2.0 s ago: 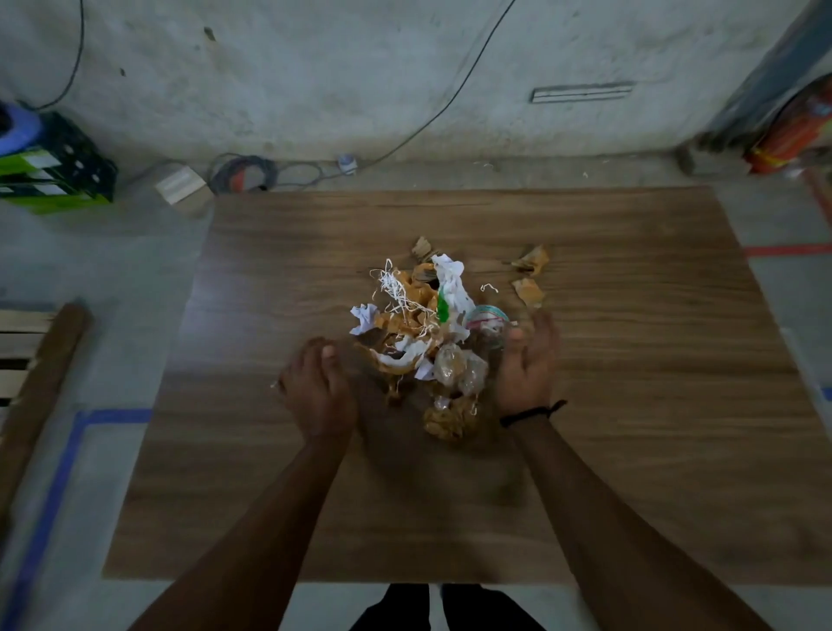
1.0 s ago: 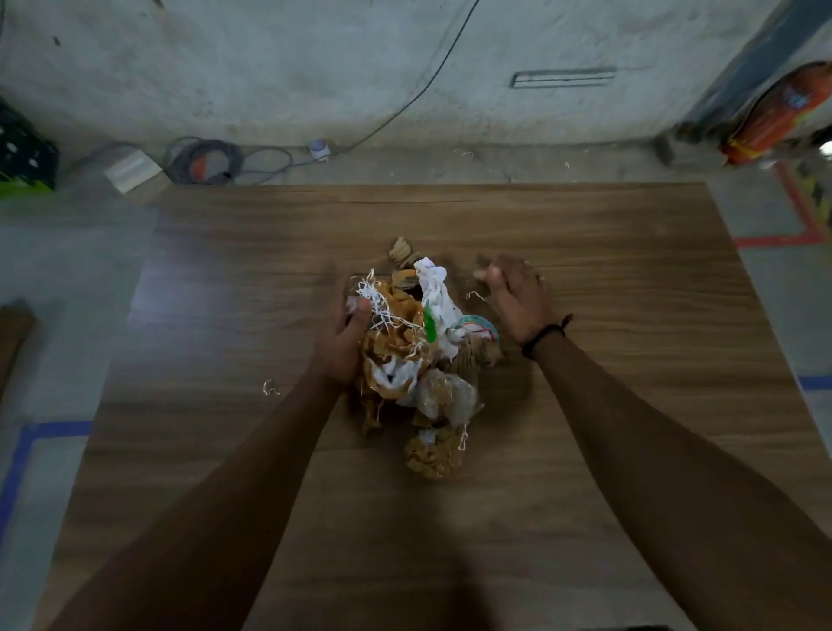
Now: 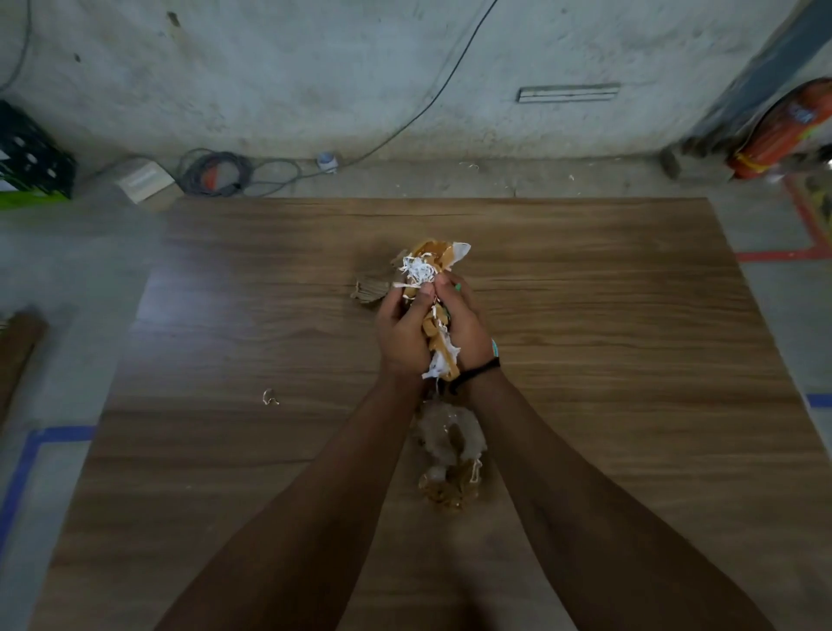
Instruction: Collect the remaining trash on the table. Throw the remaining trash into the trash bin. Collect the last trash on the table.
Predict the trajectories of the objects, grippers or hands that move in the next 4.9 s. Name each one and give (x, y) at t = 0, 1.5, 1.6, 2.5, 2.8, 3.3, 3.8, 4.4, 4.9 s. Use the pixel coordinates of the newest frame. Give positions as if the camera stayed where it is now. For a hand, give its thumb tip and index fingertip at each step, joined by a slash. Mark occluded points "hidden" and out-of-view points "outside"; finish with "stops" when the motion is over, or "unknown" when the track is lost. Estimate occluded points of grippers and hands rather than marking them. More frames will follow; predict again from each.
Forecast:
bunch of brown paper and white shredded paper: (433, 302) hidden hidden outside outside outside outside outside hidden

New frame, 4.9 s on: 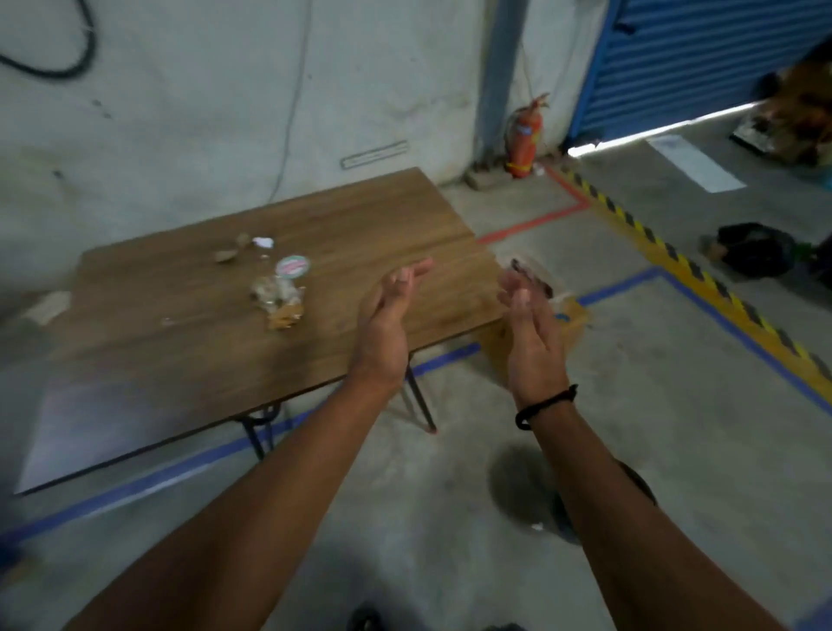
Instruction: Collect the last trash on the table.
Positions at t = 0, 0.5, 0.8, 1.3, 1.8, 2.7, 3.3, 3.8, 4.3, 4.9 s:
bunch of clear plastic wrap and cardboard bits: (278, 301) (278, 301) (278, 301) (278, 301) (275, 305) (289, 233) (294, 248) (296, 259) (300, 276) (268, 239)
left hand: (412, 267)/(434, 267) (181, 300)/(199, 289) (167, 276)/(181, 273) (173, 308)/(168, 300) (171, 323)/(169, 321) (234, 254)/(232, 250) (252, 244)/(257, 249) (257, 274)/(269, 271) (285, 292)/(280, 291) (243, 266)/(245, 257)
right hand: (516, 284)/(501, 269) (309, 255)/(316, 249) (293, 239)/(296, 232) (250, 310)/(265, 261) (269, 316)/(267, 298) (275, 229)/(278, 220) (282, 241)/(282, 236) (286, 252)/(285, 244) (290, 272)/(292, 268) (257, 234)/(259, 227)

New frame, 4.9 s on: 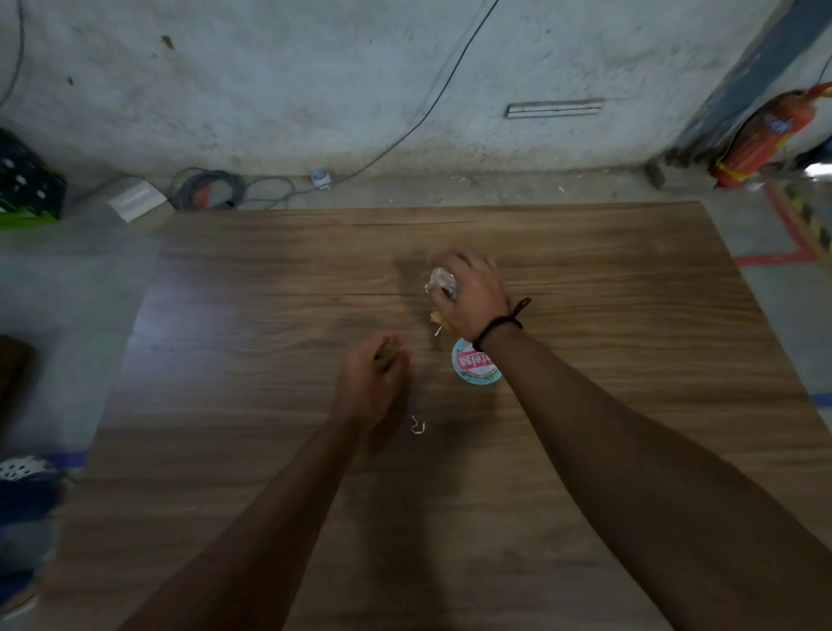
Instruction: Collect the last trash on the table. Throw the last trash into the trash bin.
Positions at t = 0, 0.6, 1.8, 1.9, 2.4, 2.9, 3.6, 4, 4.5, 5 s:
bunch of clear plastic wrap and cardboard bits: (442, 291) (432, 311) (473, 328) (466, 326) (497, 333) (687, 440) hidden outside outside outside
left hand: (405, 354)/(413, 343) (425, 414)/(429, 401) (453, 295)/(466, 290) (450, 298)/(466, 290) (489, 296)/(489, 287) (679, 361)/(638, 324) outside outside outside outside
right hand: (433, 287)/(435, 268) (430, 312)/(429, 298) (471, 304)/(463, 294) (474, 299)/(464, 293) (503, 298)/(492, 288) (731, 385)/(674, 341) unknown

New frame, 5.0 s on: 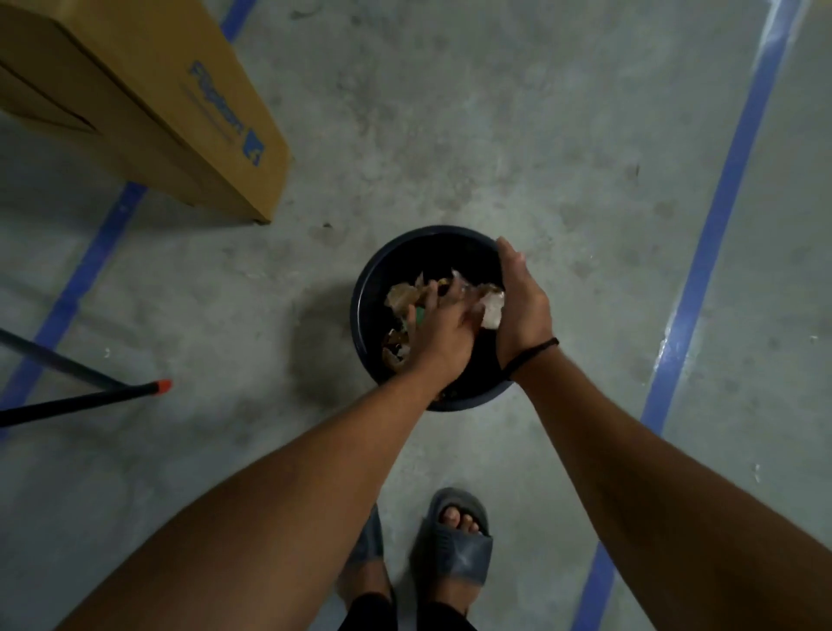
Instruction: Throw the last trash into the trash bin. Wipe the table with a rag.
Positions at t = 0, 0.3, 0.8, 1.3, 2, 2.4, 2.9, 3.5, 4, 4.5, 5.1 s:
bunch of clear plastic wrap and cardboard bits: (484, 304) (503, 304) (503, 304) (503, 304) hidden hidden hidden hidden hidden hidden hidden
left hand: (482, 300)/(484, 280) (455, 267)/(471, 271) unknown
right hand: (506, 253)/(490, 246) (458, 267)/(441, 239) (425, 301)/(412, 238) unknown

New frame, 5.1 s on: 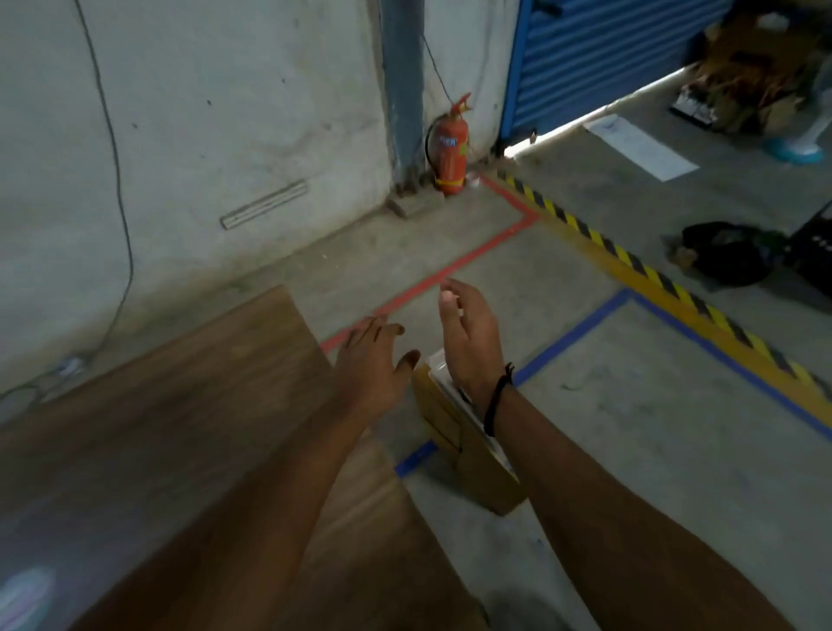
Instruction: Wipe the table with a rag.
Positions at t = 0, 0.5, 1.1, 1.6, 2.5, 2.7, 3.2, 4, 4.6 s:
gray-brown rag with dark stripes: (473, 398) (465, 387) (469, 384) (383, 341) (298, 386) (198, 426) (244, 367) (147, 390) (189, 352)
left hand: (415, 349)/(400, 325) (415, 389)/(393, 366) (414, 390)/(396, 369) (375, 384)/(365, 357) (200, 468)/(208, 435) (149, 473)/(160, 454) (81, 531)/(84, 501) (82, 529)/(83, 503) (60, 536)/(61, 508)
right hand: (445, 292)/(441, 284) (456, 383)/(466, 383) (464, 386)/(468, 380) (399, 345)/(398, 332) (289, 416)/(290, 383) (200, 449)/(196, 417) (238, 384)/(238, 364) (139, 404)/(135, 389) (187, 366)/(184, 345)

